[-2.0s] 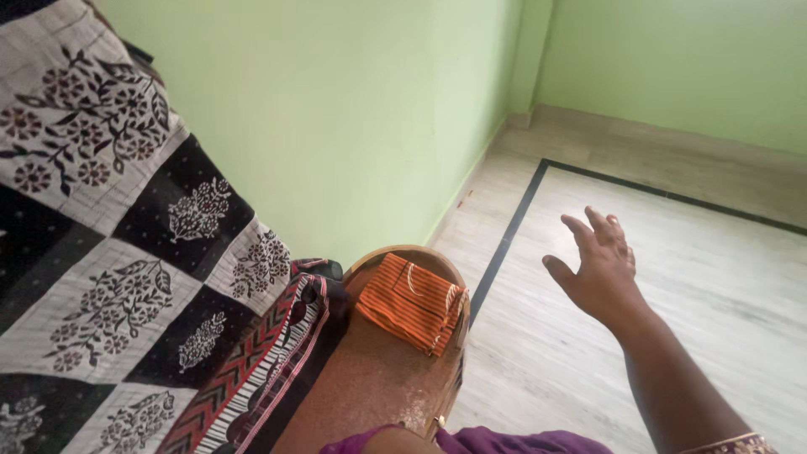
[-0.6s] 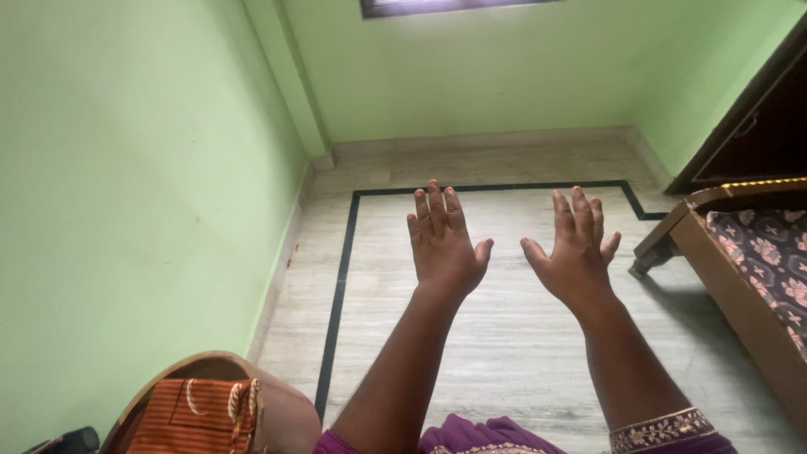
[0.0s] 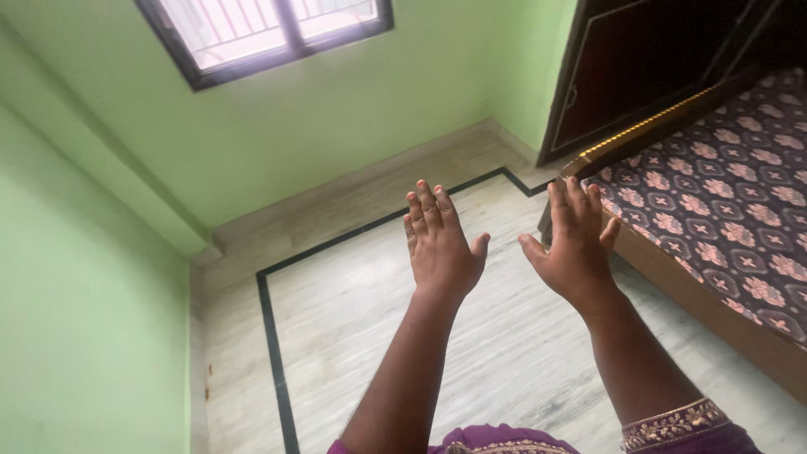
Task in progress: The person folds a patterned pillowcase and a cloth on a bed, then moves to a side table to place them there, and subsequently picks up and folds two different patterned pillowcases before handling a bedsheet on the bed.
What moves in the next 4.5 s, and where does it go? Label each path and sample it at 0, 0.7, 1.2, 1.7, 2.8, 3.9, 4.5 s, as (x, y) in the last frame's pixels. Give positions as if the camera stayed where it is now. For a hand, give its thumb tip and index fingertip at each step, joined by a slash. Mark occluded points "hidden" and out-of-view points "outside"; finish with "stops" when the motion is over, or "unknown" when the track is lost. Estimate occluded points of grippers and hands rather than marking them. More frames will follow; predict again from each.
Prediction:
left hand: (485, 236)/(434, 188) (536, 234)/(514, 175) (662, 248)/(643, 177) outside outside outside outside
right hand: (522, 240)/(556, 183) (562, 247)/(614, 202) (697, 270)/(776, 225) outside outside outside outside

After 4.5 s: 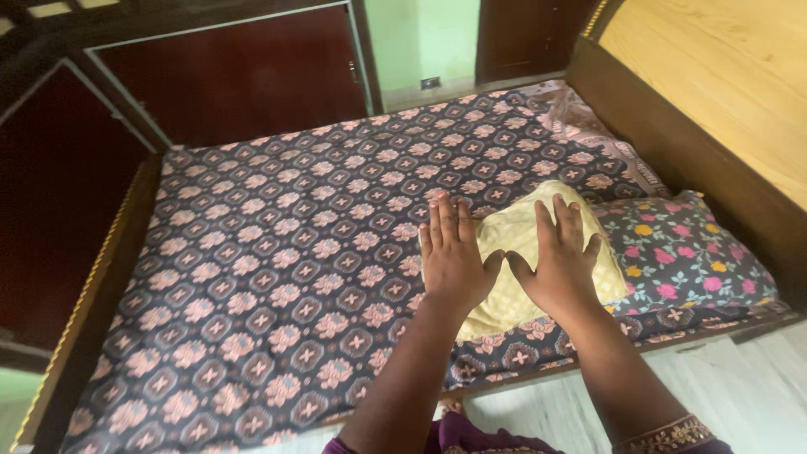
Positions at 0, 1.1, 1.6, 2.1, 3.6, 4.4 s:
yellow patterned pillow: (521, 261) (521, 261) (521, 261) (472, 281) (463, 260) (463, 185)
left hand: (502, 252)/(456, 200) (477, 184)/(448, 153) (469, 210)/(442, 191) (446, 272)/(412, 277) (440, 259)/(419, 270) (440, 171)/(417, 162)
right hand: (509, 259)/(541, 206) (487, 191)/(502, 158) (483, 207)/(491, 182) (464, 239)/(462, 222) (474, 214)/(477, 216) (523, 150)/(517, 159)

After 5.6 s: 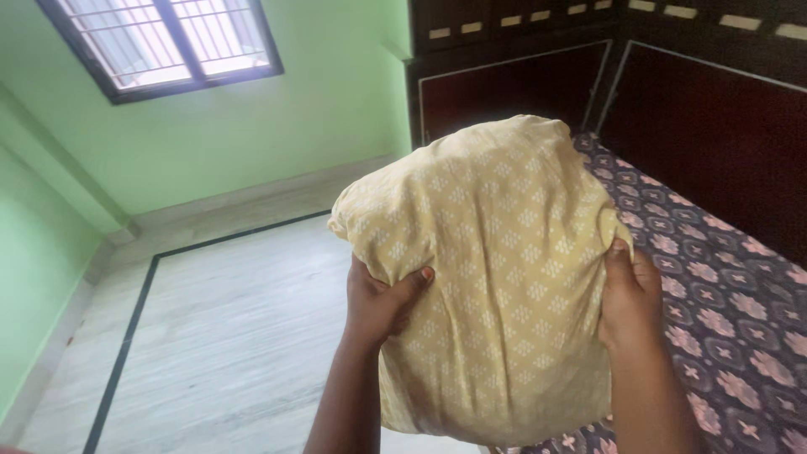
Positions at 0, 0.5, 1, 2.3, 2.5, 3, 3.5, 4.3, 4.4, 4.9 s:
yellow patterned pillow: (488, 277) (331, 267) (210, 286) outside outside outside outside outside outside outside
left hand: (427, 271)/(391, 228) (246, 273)/(213, 240) (89, 318)/(29, 293) outside outside outside outside outside outside outside
right hand: (619, 243)/(595, 237) (432, 211)/(418, 205) (290, 210)/(277, 206) (19, 259)/(2, 271) outside outside outside outside outside outside

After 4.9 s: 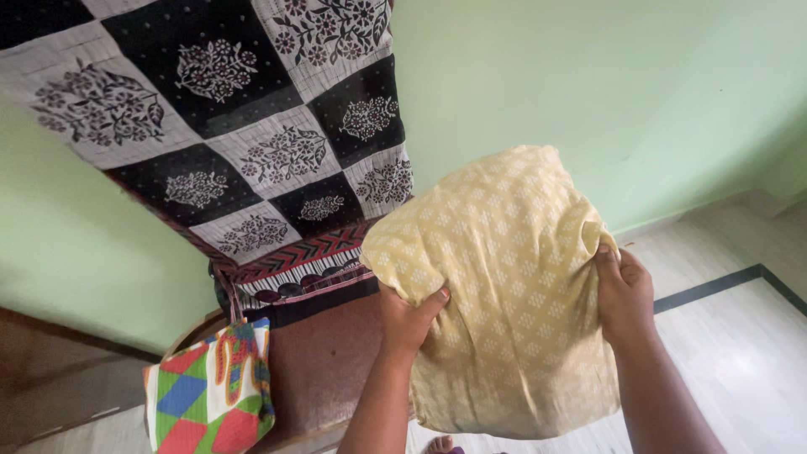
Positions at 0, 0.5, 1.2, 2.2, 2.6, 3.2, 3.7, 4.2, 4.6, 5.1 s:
yellow patterned pillow: (499, 293) (484, 312) (473, 323) (461, 302) (461, 302) (461, 302) (461, 302) hidden hidden hidden
left hand: (444, 289)/(409, 254) (432, 288)/(408, 260) (483, 277)/(469, 242) (703, 336)/(684, 246) outside/(801, 279) outside outside outside outside unknown
right hand: (603, 248)/(587, 246) (547, 271)/(550, 280) (507, 284)/(521, 264) (773, 385)/outside outside outside outside unknown

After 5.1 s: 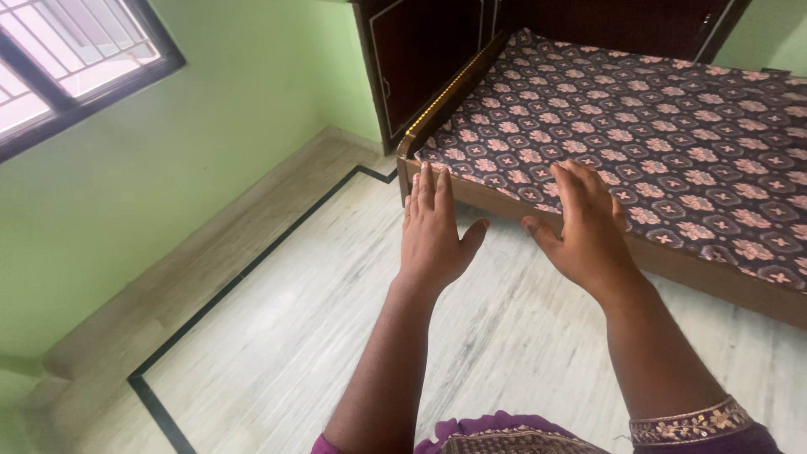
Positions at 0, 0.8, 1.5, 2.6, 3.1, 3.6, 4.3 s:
left hand: (483, 224)/(439, 167) (624, 194)/(591, 135) (685, 116)/(668, 58) outside outside outside outside
right hand: (527, 221)/(556, 165) (673, 200)/(719, 149) (715, 132)/(771, 81) outside outside outside outside

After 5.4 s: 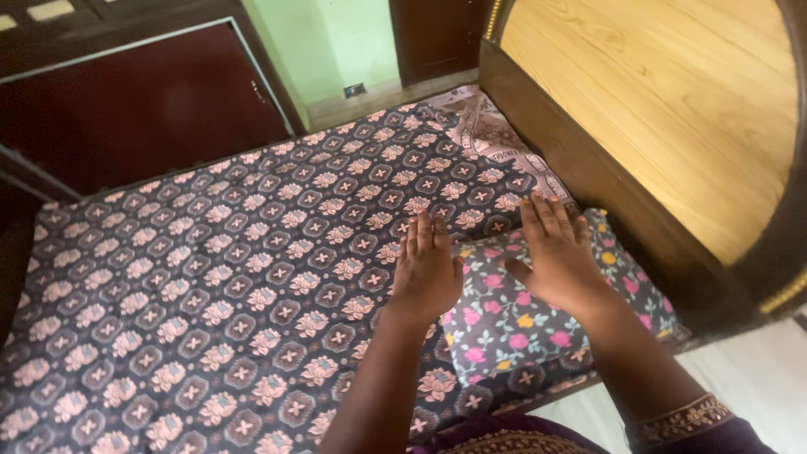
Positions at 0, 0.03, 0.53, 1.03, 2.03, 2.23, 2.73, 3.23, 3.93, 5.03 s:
left hand: (458, 258)/(434, 216) (461, 255)/(437, 213) (474, 233)/(452, 196) (492, 232)/(455, 192) (465, 230)/(436, 200) (446, 249)/(420, 230) (433, 295)/(417, 280) (429, 307)/(417, 285) (421, 299)/(420, 295) (446, 309)/(440, 308)
right hand: (505, 265)/(529, 201) (506, 261)/(530, 198) (504, 240)/(515, 183) (489, 238)/(501, 183) (474, 227)/(483, 186) (468, 230)/(473, 193) (466, 274)/(457, 260) (449, 288)/(460, 277) (459, 289)/(463, 289) (466, 306)/(465, 302)

